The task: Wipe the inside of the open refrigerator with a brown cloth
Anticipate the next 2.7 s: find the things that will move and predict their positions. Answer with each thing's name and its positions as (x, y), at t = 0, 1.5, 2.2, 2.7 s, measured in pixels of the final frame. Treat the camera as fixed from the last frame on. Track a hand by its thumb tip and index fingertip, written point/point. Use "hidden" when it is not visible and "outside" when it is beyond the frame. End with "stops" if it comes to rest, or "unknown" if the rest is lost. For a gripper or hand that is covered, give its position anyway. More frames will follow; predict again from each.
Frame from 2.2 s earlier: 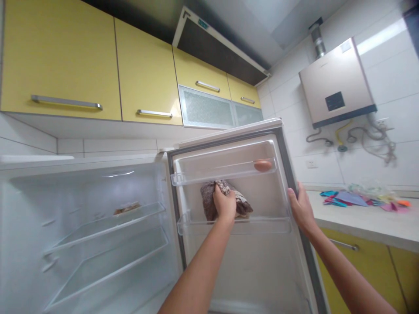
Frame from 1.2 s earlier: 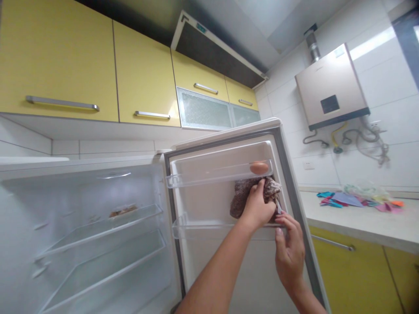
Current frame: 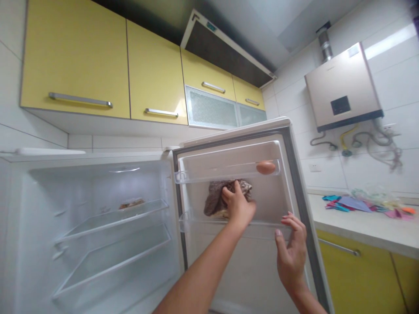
brown patterned cloth: (227, 197) (204, 198) (204, 199) (224, 200)
left hand: (252, 201)/(236, 182) (223, 191)/(203, 185) (224, 200)/(212, 184) (229, 202)/(230, 185)

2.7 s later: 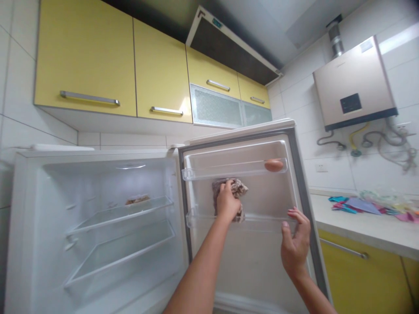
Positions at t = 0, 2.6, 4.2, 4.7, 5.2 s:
brown patterned cloth: (228, 198) (252, 171) (276, 187) (224, 189) (183, 190)
left hand: (234, 200)/(235, 183) (258, 190)/(269, 169) (277, 176)/(276, 176) unknown
right hand: (287, 223)/(288, 215) (294, 165)/(281, 156) (295, 168)/(281, 157) (306, 162)/(282, 157) (308, 161)/(282, 157)

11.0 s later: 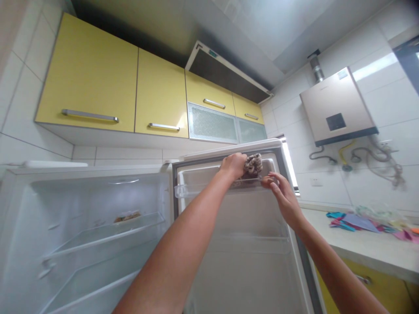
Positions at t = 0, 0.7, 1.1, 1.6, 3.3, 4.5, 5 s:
brown patterned cloth: (249, 167) (196, 175) (212, 180) (239, 183) (268, 209) outside outside
left hand: (247, 168)/(246, 164) (195, 176)/(192, 171) (217, 183)/(215, 183) (237, 187)/(244, 177) (257, 193)/(258, 197) outside outside
right hand: (272, 184)/(269, 175) (273, 185)/(269, 176) (271, 185)/(269, 176) (272, 185)/(269, 176) (286, 187)/(271, 176) outside outside

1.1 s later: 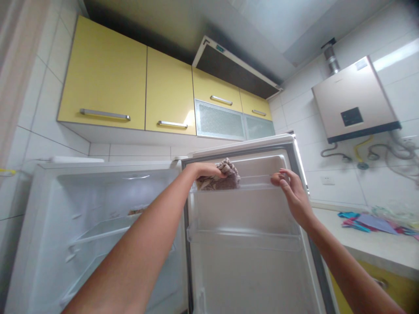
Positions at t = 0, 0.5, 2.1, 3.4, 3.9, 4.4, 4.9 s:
brown patterned cloth: (221, 175) (249, 178) (279, 205) outside outside outside outside
left hand: (227, 179)/(224, 179) (247, 182)/(253, 172) (268, 188)/(268, 193) outside outside outside outside
right hand: (282, 181)/(280, 172) (284, 181)/(280, 172) (298, 183)/(283, 172) outside/(161, 308) outside outside/(134, 312) outside

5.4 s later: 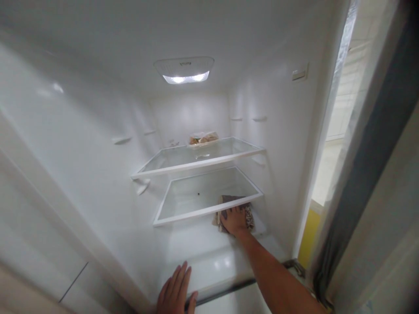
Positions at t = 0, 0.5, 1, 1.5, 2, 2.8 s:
brown patterned cloth: (234, 215) (258, 251) (221, 272) (190, 267) (247, 245) (208, 265)
left hand: (188, 293)/(191, 269) (191, 293)/(190, 269) (185, 298)/(185, 274) (179, 298)/(178, 275) (188, 290)/(185, 273) (179, 292)/(179, 270)
right hand: (223, 214)/(225, 205) (250, 258)/(252, 243) (205, 299)/(201, 264) (171, 307)/(170, 269) (235, 244)/(239, 232) (186, 281)/(194, 253)

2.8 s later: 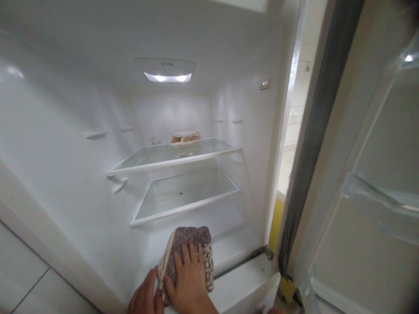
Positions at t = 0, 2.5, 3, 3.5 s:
brown patterned cloth: (187, 260) (170, 273) (230, 232) (202, 252)
left hand: (157, 290)/(157, 269) (157, 306)/(152, 286) unknown
right hand: (164, 277)/(174, 250) outside/(144, 293) (217, 235)/(220, 223) (180, 274)/(187, 247)

